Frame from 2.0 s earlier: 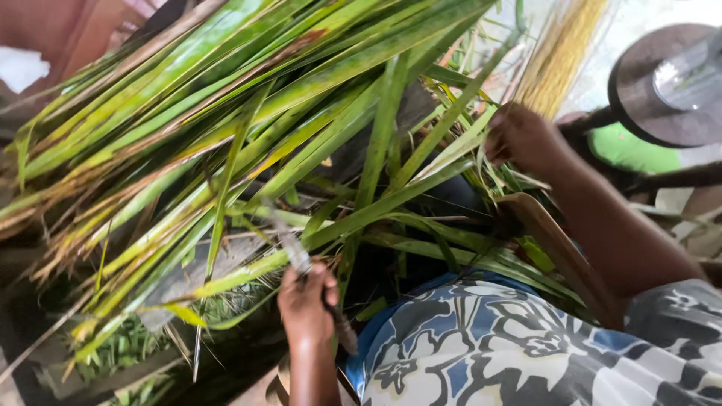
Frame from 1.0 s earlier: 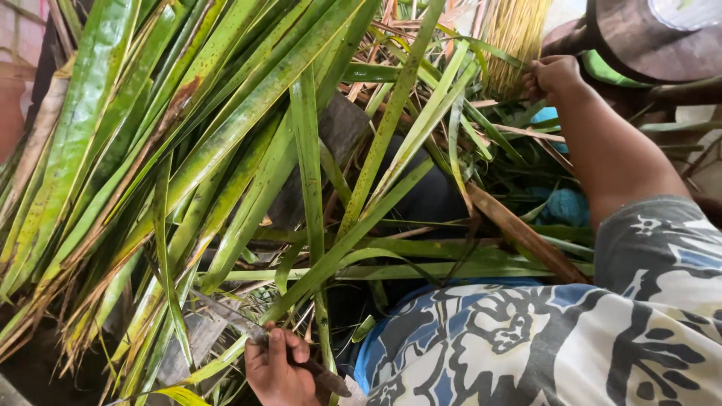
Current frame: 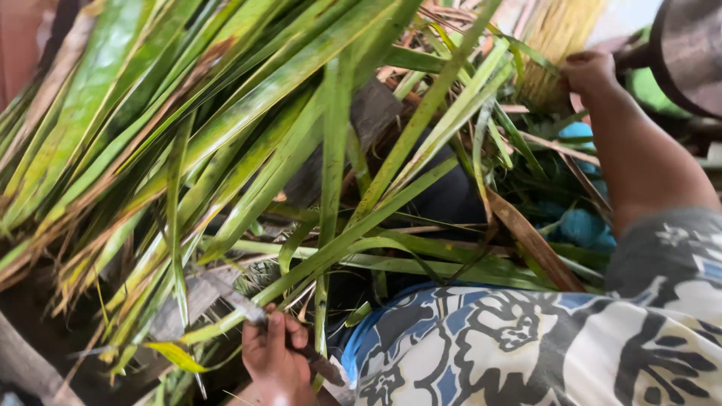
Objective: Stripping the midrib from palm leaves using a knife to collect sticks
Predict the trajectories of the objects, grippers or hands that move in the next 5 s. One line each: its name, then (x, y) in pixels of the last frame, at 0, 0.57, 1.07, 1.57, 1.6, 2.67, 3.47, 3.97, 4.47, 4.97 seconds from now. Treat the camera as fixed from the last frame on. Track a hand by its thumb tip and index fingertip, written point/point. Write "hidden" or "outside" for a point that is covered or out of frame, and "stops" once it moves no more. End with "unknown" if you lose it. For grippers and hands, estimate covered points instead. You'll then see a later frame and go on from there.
knife: (269, 324) (229, 360) (221, 404) (209, 390) (212, 389) (275, 381) (283, 358) (245, 331) (267, 291) (256, 307)
palm leaf with its midrib: (90, 85) (90, 85) (151, 4) outside outside (105, 298) (200, 180) (208, 198) (164, 190) (195, 197)
left hand: (276, 313)/(273, 308) (223, 355)/(241, 345) (222, 403)/(239, 393) (218, 397)/(229, 387) (219, 396)/(228, 387) (274, 387)/(254, 374) (277, 361)/(256, 346) (254, 341)/(234, 321) (279, 309)/(259, 285) (259, 323)/(240, 297)
right hand: (564, 59)/(562, 57) (427, 4)/outside outside outside outside (256, 390)/outside (273, 378)/(300, 376) (297, 343)/(321, 355) (282, 304)/(281, 279) (318, 304)/(323, 302)

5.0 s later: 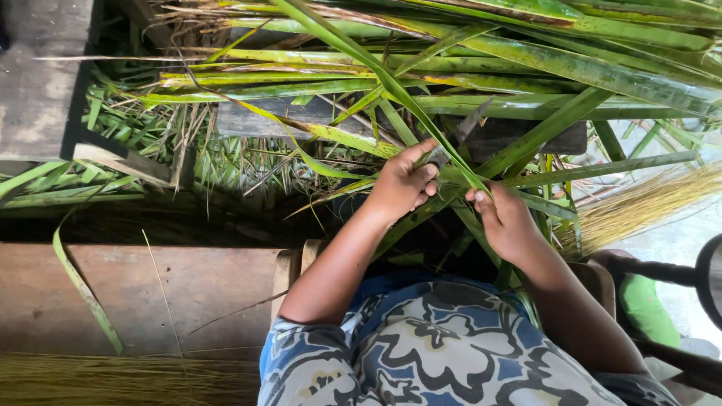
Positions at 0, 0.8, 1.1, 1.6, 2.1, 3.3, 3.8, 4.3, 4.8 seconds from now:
knife: (442, 156) (448, 167) (427, 162) (407, 152) (431, 170) (358, 127) (276, 127) (190, 117) (431, 133)
palm leaf with its midrib: (378, 73) (321, 67) (362, 85) (377, 101) (331, 66) (370, 111) (433, 126) (562, 98) (458, 14)
left hand: (430, 168)/(434, 141) (438, 182)/(438, 151) (423, 173)/(425, 144) (406, 162)/(406, 136) (427, 177)/(426, 147) (359, 142)/(363, 108) (275, 123)/(270, 93) (201, 127)/(155, 96) (425, 151)/(431, 102)
right hand: (481, 195)/(473, 200) (465, 180)/(467, 172) (476, 189)/(473, 204) (491, 214)/(492, 233) (480, 194)/(476, 185) (610, 235)/(595, 235) unknown

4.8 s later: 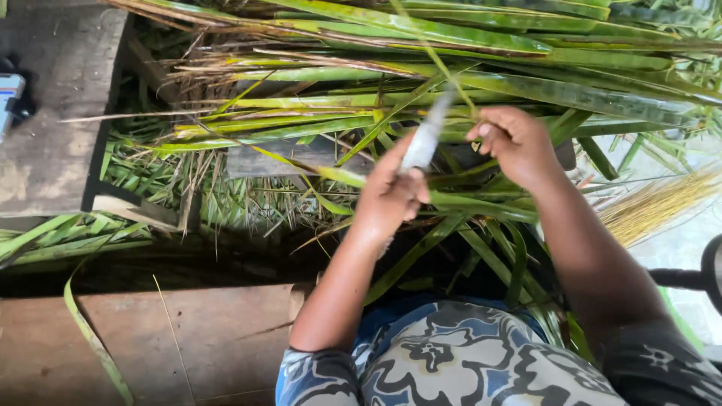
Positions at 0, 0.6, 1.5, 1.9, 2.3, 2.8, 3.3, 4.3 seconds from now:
knife: (417, 158) (453, 173) (408, 154) (388, 151) (364, 147) (328, 146) (316, 138) (484, 215)
palm leaf with its midrib: (431, 54) (336, 82) (387, 111) (412, 139) (424, 152) (464, 166) (440, 150) (379, 107)
left hand: (414, 174)/(415, 130) (447, 186)/(451, 145) (406, 164)/(407, 128) (390, 156)/(381, 122) (368, 151)/(358, 117) (330, 143)/(316, 115) (316, 142)/(292, 114) (478, 224)/(490, 184)
right hand: (484, 130)/(477, 115) (462, 163)/(462, 160) (518, 220)/(518, 206) (545, 236)/(544, 228) (575, 244)/(570, 240) (651, 243)/(641, 236) (629, 223)/(629, 216) (499, 207)/(495, 216)

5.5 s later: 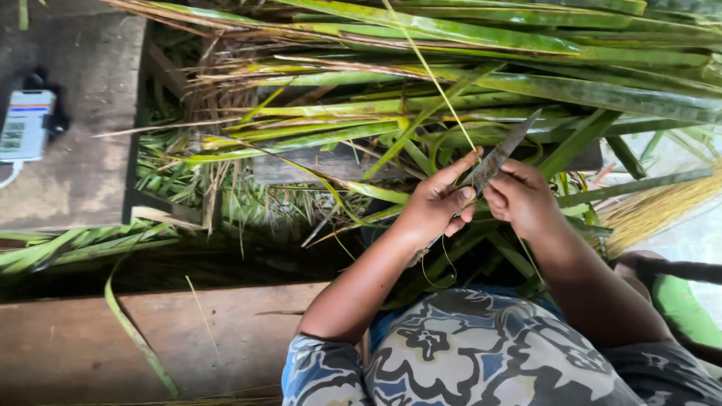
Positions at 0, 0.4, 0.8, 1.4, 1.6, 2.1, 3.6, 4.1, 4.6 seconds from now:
knife: (478, 178) (470, 157) (491, 129) (507, 106) (506, 104) (500, 92) (405, 94) (356, 93) (312, 117)
palm leaf with its midrib: (434, 81) (419, 59) (457, 47) (465, 49) (467, 52) (485, 84) (520, 134) (584, 95) (649, 55)
left hand: (469, 192)/(476, 154) (460, 171)/(465, 134) (484, 134)/(484, 101) (503, 113)/(499, 80) (502, 111)/(499, 77) (504, 99)/(495, 62) (409, 92)/(390, 57) (355, 89)/(349, 59) (306, 111)/(278, 94)
right hand: (490, 172)/(489, 181) (482, 154)/(481, 163) (510, 134)/(500, 142) (565, 155)/(553, 164) (582, 166)/(569, 178) (617, 190)/(616, 211) (719, 213)/(714, 223) unknown

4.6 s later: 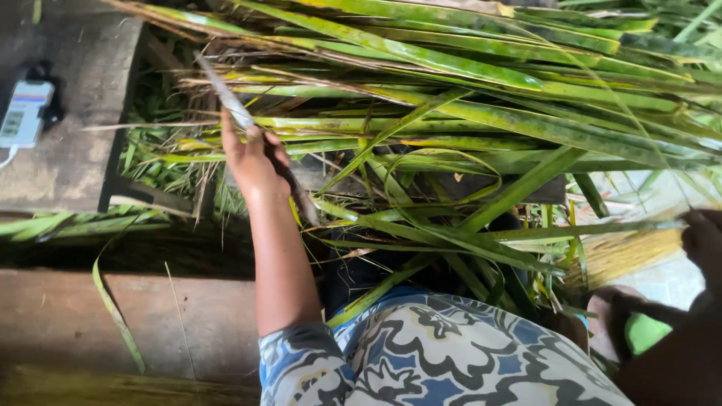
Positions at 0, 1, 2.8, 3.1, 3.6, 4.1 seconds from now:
knife: (255, 135) (465, 181) (354, 166) (483, 190) (479, 186) (489, 184)
palm leaf with its midrib: (615, 96) (416, 108) hidden (430, 143) (437, 129) (448, 121)
left hand: (247, 130)/(222, 112) (457, 195)/(469, 152) (353, 191)/(357, 149) (475, 197)/(493, 156) (477, 186)/(492, 148) (480, 190)/(495, 149)
right hand: (685, 217)/(678, 223) (523, 207)/(511, 201) outside (539, 176)/(550, 170) (548, 178)/(543, 172) (550, 182)/(545, 177)

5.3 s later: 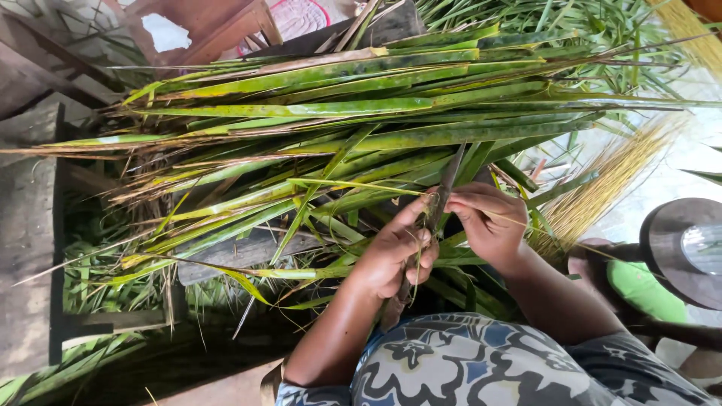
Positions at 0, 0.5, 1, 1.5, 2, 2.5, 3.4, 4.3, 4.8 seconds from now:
knife: (431, 223) (421, 219) (382, 199) (377, 204) (419, 208) (388, 192) (399, 195) (406, 203) (437, 214)
palm leaf with its midrib: (395, 191) (382, 171) (382, 164) (358, 157) (353, 142) (349, 146) (373, 153) (389, 161) (395, 163)
left hand: (426, 236)/(432, 192) (420, 223)/(420, 178) (381, 196)/(370, 161) (380, 197)/(375, 160) (417, 213)/(420, 178) (385, 199)/(383, 165) (395, 199)/(395, 168) (406, 206)/(406, 176) (433, 226)/(436, 191)
right hand: (446, 203)/(447, 199) (462, 205)/(459, 202) (478, 190)/(455, 198) (443, 203)/(434, 193) (441, 199)/(434, 199) (450, 213)/(437, 207) (439, 197)/(429, 195) (445, 200)/(437, 197) (453, 202)/(444, 195)

